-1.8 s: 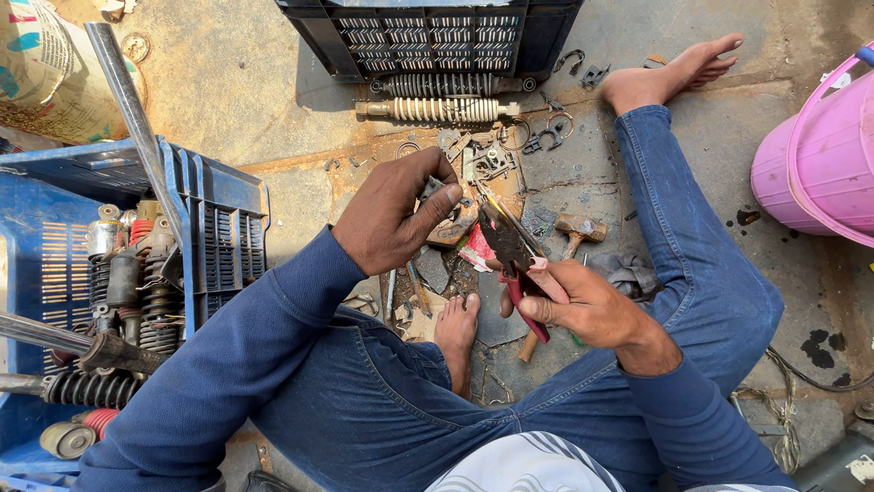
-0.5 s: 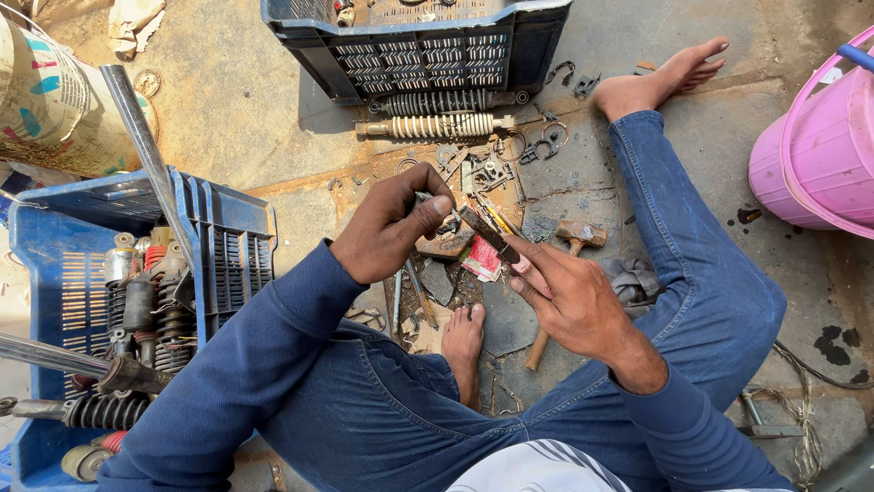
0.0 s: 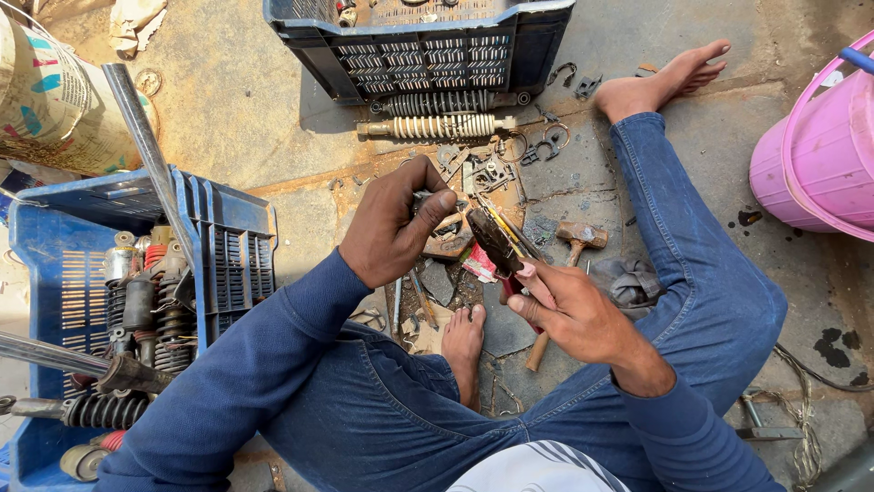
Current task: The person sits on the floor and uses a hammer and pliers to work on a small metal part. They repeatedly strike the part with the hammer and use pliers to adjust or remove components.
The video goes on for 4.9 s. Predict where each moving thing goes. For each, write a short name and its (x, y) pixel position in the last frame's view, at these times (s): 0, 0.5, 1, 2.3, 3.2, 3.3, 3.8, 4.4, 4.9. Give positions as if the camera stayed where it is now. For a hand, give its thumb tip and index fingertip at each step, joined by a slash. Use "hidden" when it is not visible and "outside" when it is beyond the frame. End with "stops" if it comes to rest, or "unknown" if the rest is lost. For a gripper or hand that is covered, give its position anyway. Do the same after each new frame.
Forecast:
red-handled pliers: (509, 260) (502, 264) (505, 259) (487, 281) (490, 280) (489, 278) (497, 275) (508, 288) (509, 285)
small metal part: (442, 202) (459, 204) (469, 206) (458, 218) (456, 201) (457, 203) (460, 207) (465, 234) (472, 231)
left hand: (452, 194)/(436, 197) (463, 211)/(442, 203) (466, 218)/(444, 212) (454, 217)/(457, 202) (451, 205)/(456, 197) (453, 206)/(457, 198) (457, 216)/(459, 202) (459, 239)/(452, 224) (456, 240)/(465, 221)
right hand: (512, 301)/(514, 284) (504, 307)/(509, 299) (497, 304)/(508, 293) (492, 331)/(469, 326) (508, 334)/(461, 298) (509, 329)/(462, 287) (510, 322)/(467, 303) (522, 331)/(489, 321) (522, 328)/(493, 319)

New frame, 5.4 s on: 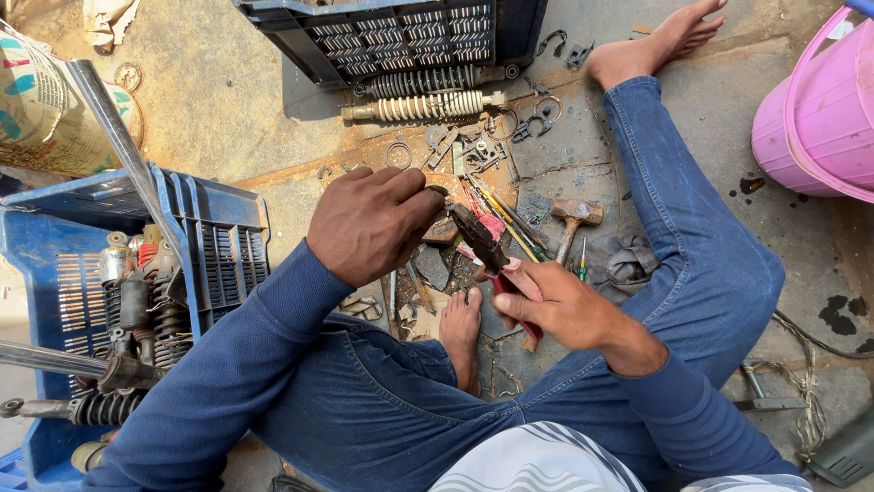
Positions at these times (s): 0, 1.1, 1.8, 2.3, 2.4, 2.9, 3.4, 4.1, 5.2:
red-handled pliers: (494, 260) (491, 259) (489, 262) (492, 264) (492, 264) (510, 242) (508, 242) (509, 251) (510, 234)
left hand: (434, 220)/(429, 204) (432, 218)/(422, 224) (431, 229)/(430, 214) (438, 210)/(435, 204) (438, 208)/(436, 209) (437, 206)/(436, 210) (443, 212)/(441, 209) (453, 224)/(450, 217) (448, 223)/(447, 193)
right hand: (497, 303)/(495, 305) (505, 303)/(492, 295) (496, 303)/(494, 300) (492, 303)/(504, 298) (493, 307)/(503, 306) (513, 276)/(508, 210) (518, 263)/(508, 212) (517, 277)/(517, 244) (514, 257)/(512, 232)

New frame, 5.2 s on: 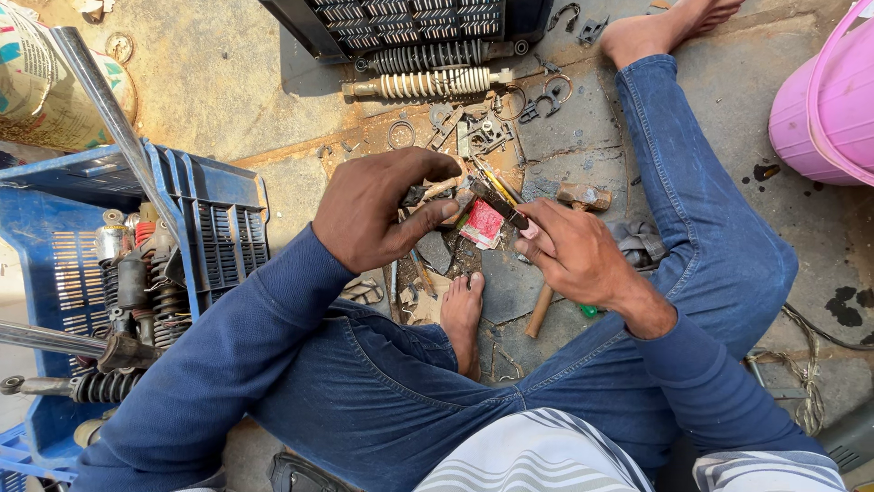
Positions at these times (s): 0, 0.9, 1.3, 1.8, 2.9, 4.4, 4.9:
red-handled pliers: (515, 219) (500, 231) (502, 226) (509, 217) (510, 238) (519, 231) (514, 232)
small metal part: (462, 191) (458, 185) (461, 175) (461, 173) (459, 204) (467, 199) (447, 192)
left hand: (452, 207)/(451, 176) (451, 196)/(429, 190) (442, 189)/(431, 179) (454, 192)/(431, 183) (433, 203)/(449, 191) (476, 215)/(452, 196) (460, 184)/(448, 196)
right hand: (518, 243)/(517, 217) (499, 271)/(504, 257) (503, 273)/(508, 266) (512, 245)/(513, 225) (517, 263)/(516, 232) (528, 254)/(528, 224) (532, 244)/(527, 213)

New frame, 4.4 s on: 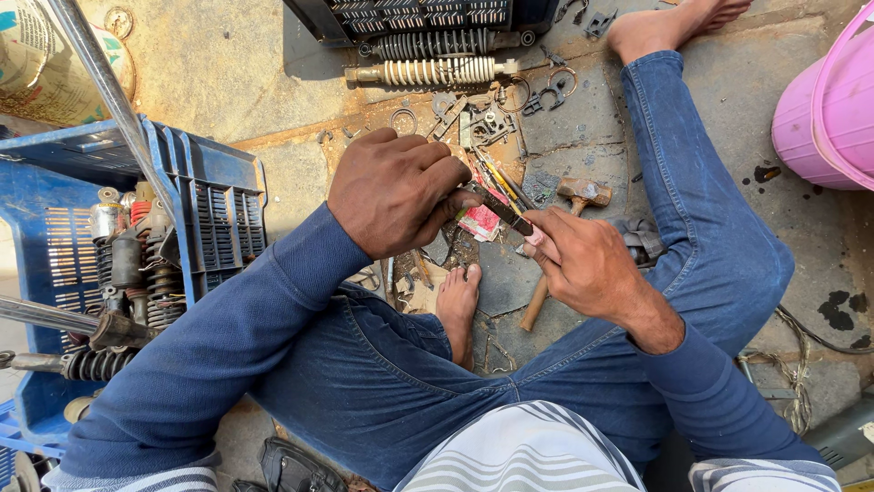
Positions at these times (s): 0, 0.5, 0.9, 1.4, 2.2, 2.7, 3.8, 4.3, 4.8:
red-handled pliers: (518, 223) (512, 224) (517, 216) (519, 182) (517, 194) (522, 197) (513, 202) (507, 215) (525, 224)
small metal part: (467, 187) (448, 181) (445, 178) (450, 163) (482, 154) (465, 160) (456, 176) (444, 212) (430, 185)
left hand: (476, 204)/(452, 184) (460, 173)/(448, 185) (464, 184)/(457, 170) (469, 180)/(458, 162) (486, 163)/(453, 169) (488, 172)/(479, 165) (472, 166)/(455, 189) (470, 231)/(454, 245) unknown
right hand: (526, 247)/(527, 217) (530, 236)/(527, 205) (523, 231)/(522, 207) (527, 191)/(522, 168) (530, 201)/(521, 177) (532, 205)/(524, 187) (528, 211)/(526, 189) (529, 228)/(535, 226) (532, 235)/(543, 237)

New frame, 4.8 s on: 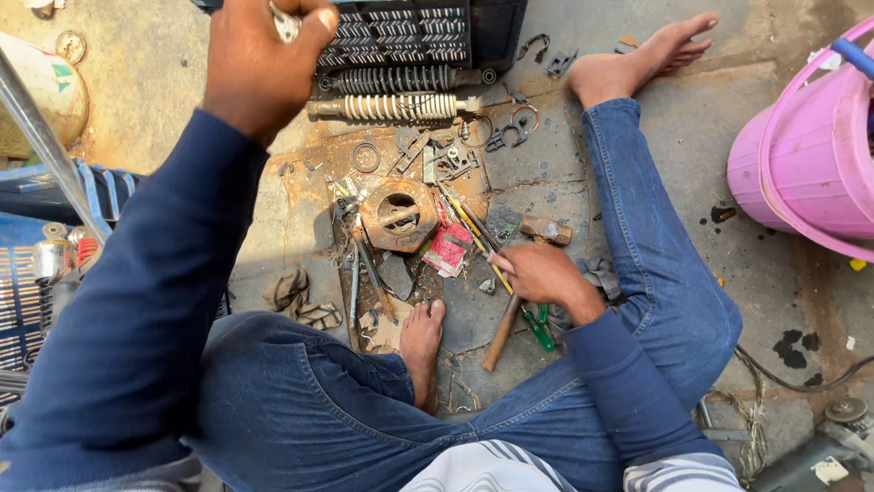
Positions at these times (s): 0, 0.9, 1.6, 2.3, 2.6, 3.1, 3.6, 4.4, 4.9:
red-handled pliers: (492, 256) (502, 211) (472, 229) (473, 228) (478, 231) (478, 229) (481, 235) (494, 239) (465, 235)
small metal part: (385, 232) (363, 183) (418, 201) (436, 207) (443, 206) (446, 205) (449, 211) (461, 213) (378, 180)
right hand: (498, 268)/(510, 268) (496, 236)/(491, 219) (472, 266)/(471, 235) (475, 254)/(480, 228) (483, 246)/(487, 226) (477, 252)/(480, 219) (481, 252)/(485, 233) (485, 253)/(494, 232) (473, 267)/(472, 241)

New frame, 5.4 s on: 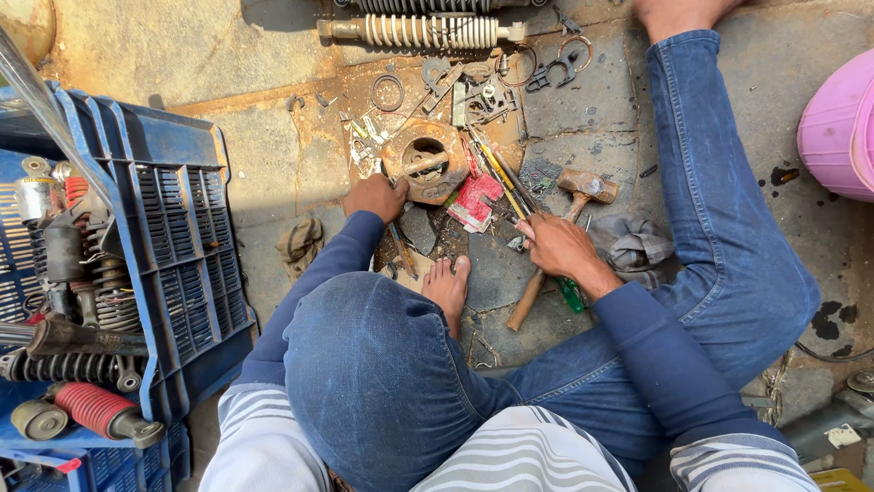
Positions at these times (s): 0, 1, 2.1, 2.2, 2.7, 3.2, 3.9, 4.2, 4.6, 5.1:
red-handled pliers: (524, 224) (529, 243) (519, 241) (516, 239) stops
small metal part: (392, 180) hidden hidden hidden hidden hidden (426, 189) stops
rusty steel chisel: (402, 246) (388, 239) (376, 224) (373, 221) (378, 140) (351, 91) (250, 159) (240, 170) (244, 179) (269, 189)
left hand: (408, 181)/(384, 191) (412, 207)/(385, 197) (392, 222)/(372, 218) (386, 222)/(366, 217) (384, 150)/(368, 143) (356, 153)/(340, 146) (375, 187)/(362, 181) (384, 191)/(374, 187) (395, 196)/(381, 187) (418, 202)/(401, 186)
right hand: (525, 234)/(536, 228) (534, 249)/(547, 243) (539, 260)/(547, 248) (538, 258)/(544, 245) (521, 259)/(533, 239) (392, 205)/(412, 195) (437, 192)/(421, 173) (437, 196)/(428, 177) stops

